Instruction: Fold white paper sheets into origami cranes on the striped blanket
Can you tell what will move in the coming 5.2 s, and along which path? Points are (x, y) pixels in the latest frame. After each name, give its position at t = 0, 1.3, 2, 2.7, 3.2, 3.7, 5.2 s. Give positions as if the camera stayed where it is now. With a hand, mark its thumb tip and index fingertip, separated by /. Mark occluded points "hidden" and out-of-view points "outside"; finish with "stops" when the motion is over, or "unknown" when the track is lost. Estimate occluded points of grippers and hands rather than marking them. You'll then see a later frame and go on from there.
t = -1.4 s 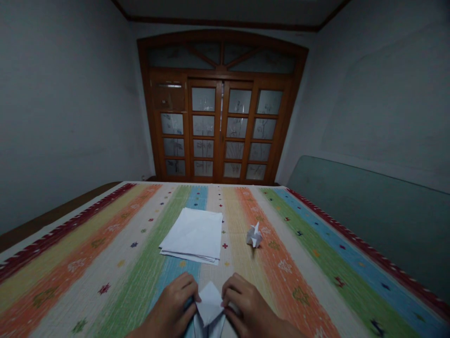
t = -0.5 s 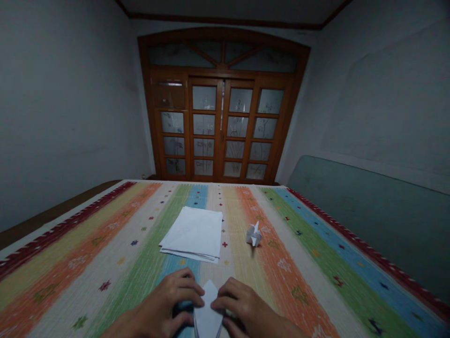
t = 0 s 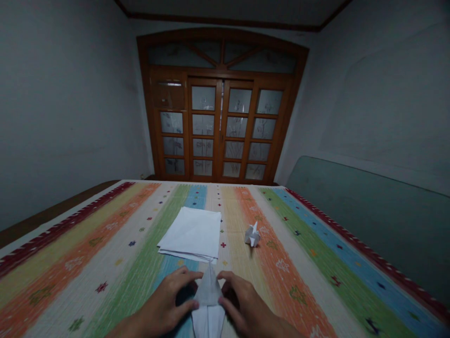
left hand: (195, 305)/(203, 279) (202, 302)/(202, 303) (188, 305)/(196, 309) (188, 300)/(203, 302) (194, 297)/(201, 268) (187, 303)/(203, 308) (196, 297)/(194, 296)
right hand: (224, 304)/(215, 280) (217, 304)/(217, 299) (228, 309)/(217, 309) (227, 305)/(211, 305) (225, 299)/(216, 272) (227, 304)/(213, 303) (222, 316)/(211, 307)

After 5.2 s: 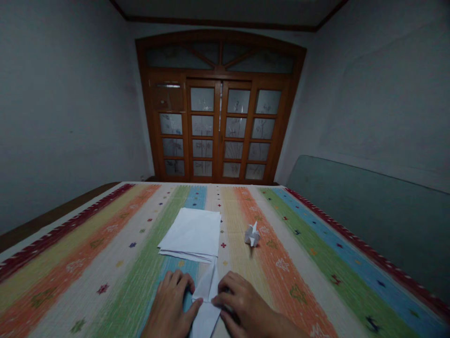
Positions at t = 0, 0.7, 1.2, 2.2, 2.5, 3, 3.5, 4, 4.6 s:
partly folded white origami paper: (207, 302) (208, 303) (211, 307) (212, 303) (214, 303) stops
left hand: (196, 297)/(194, 296) (196, 300)/(204, 288) (199, 296)/(210, 283) (199, 291)/(208, 297) (195, 297)/(209, 300) (205, 295)/(211, 297) stops
right hand: (223, 316)/(211, 307) (210, 333)/(209, 332) (223, 291)/(214, 285) (233, 294)/(224, 296) (238, 294)/(228, 298) (233, 286)/(231, 287) (233, 289)/(231, 292) (234, 285)/(230, 286) (230, 286)/(226, 287)

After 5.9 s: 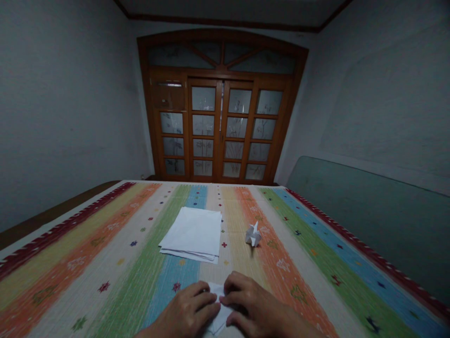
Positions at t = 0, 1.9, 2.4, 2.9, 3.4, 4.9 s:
partly folded white origami paper: (219, 307) (221, 306) (222, 306) (221, 306) (218, 308) (218, 286)
left hand: (215, 311)/(222, 313) (213, 314)/(218, 320) (209, 318)/(220, 322) (209, 312)/(218, 315) (208, 301)/(219, 296) (202, 285)/(210, 291)
right hand: (229, 325)/(220, 312) (234, 307)/(233, 301) (236, 308)/(236, 299) (233, 310)/(238, 300) (231, 302)/(226, 306) (234, 285)/(224, 286)

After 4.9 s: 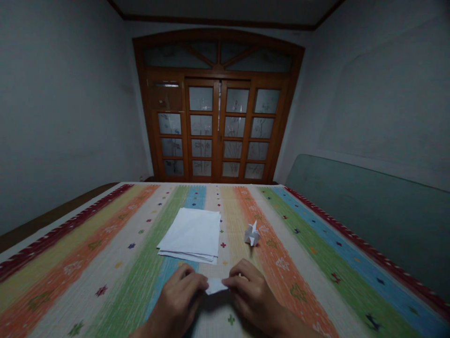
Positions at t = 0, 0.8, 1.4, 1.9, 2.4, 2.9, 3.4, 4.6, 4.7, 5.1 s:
left hand: (200, 287)/(208, 292) (203, 307)/(207, 308) (206, 293)/(209, 295) (204, 294)/(210, 290) (206, 300)/(217, 301) (196, 296)/(212, 298) (197, 304)/(218, 304) (198, 298)/(207, 303) (199, 294)/(207, 299) (209, 289)/(208, 294)
right hand: (233, 285)/(222, 287) (226, 301)/(225, 306) (232, 294)/(225, 292) (239, 290)/(231, 294) (243, 290)/(236, 292) (239, 294)/(236, 284) (226, 296)/(230, 282) (228, 296)/(224, 292) (228, 296)/(223, 293) (226, 292)/(223, 292)

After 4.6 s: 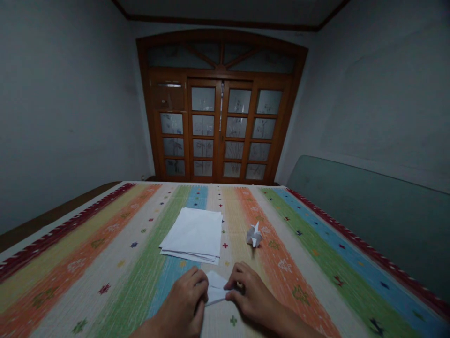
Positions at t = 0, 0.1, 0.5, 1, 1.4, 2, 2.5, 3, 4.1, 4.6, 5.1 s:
left hand: (200, 298)/(209, 303) (202, 294)/(210, 299) (211, 289)/(210, 294) (211, 293)/(218, 290) (211, 292)/(222, 279) (209, 291)/(219, 278) (210, 283)/(217, 284) (203, 290)/(218, 292) (209, 285)/(218, 286) (208, 294)/(218, 290) (209, 301)/(219, 291)
right hand: (231, 297)/(226, 293) (230, 297)/(226, 294) (228, 293)/(225, 292) (230, 293)/(225, 283) (227, 293)/(223, 281) (230, 290)/(224, 284) (231, 287)/(228, 288) (231, 289)/(225, 296) (229, 293)/(223, 292) (238, 292)/(235, 290) (242, 294)/(240, 288)

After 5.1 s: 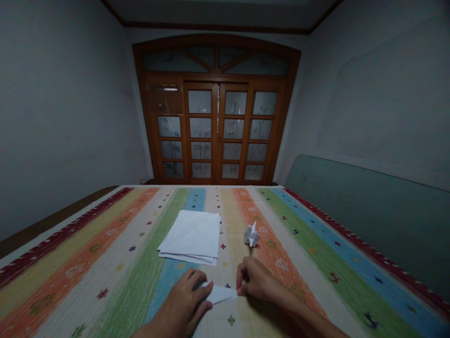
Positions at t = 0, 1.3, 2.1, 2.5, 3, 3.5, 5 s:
partly folded white origami paper: (218, 294) (213, 286) (218, 280) (217, 280) (216, 289) (214, 287) (218, 292)
left hand: (206, 301)/(216, 291) (194, 293)/(211, 288) (215, 277)/(206, 261) (215, 275)/(209, 258) (212, 291)/(216, 274) (212, 288)/(215, 274) (216, 289)/(216, 279)
right hand: (240, 294)/(237, 288) (231, 284)/(224, 286) (214, 285)/(217, 275) (218, 275)/(225, 262) (225, 280)/(218, 276) (222, 291)/(217, 274) (218, 284)/(222, 281)

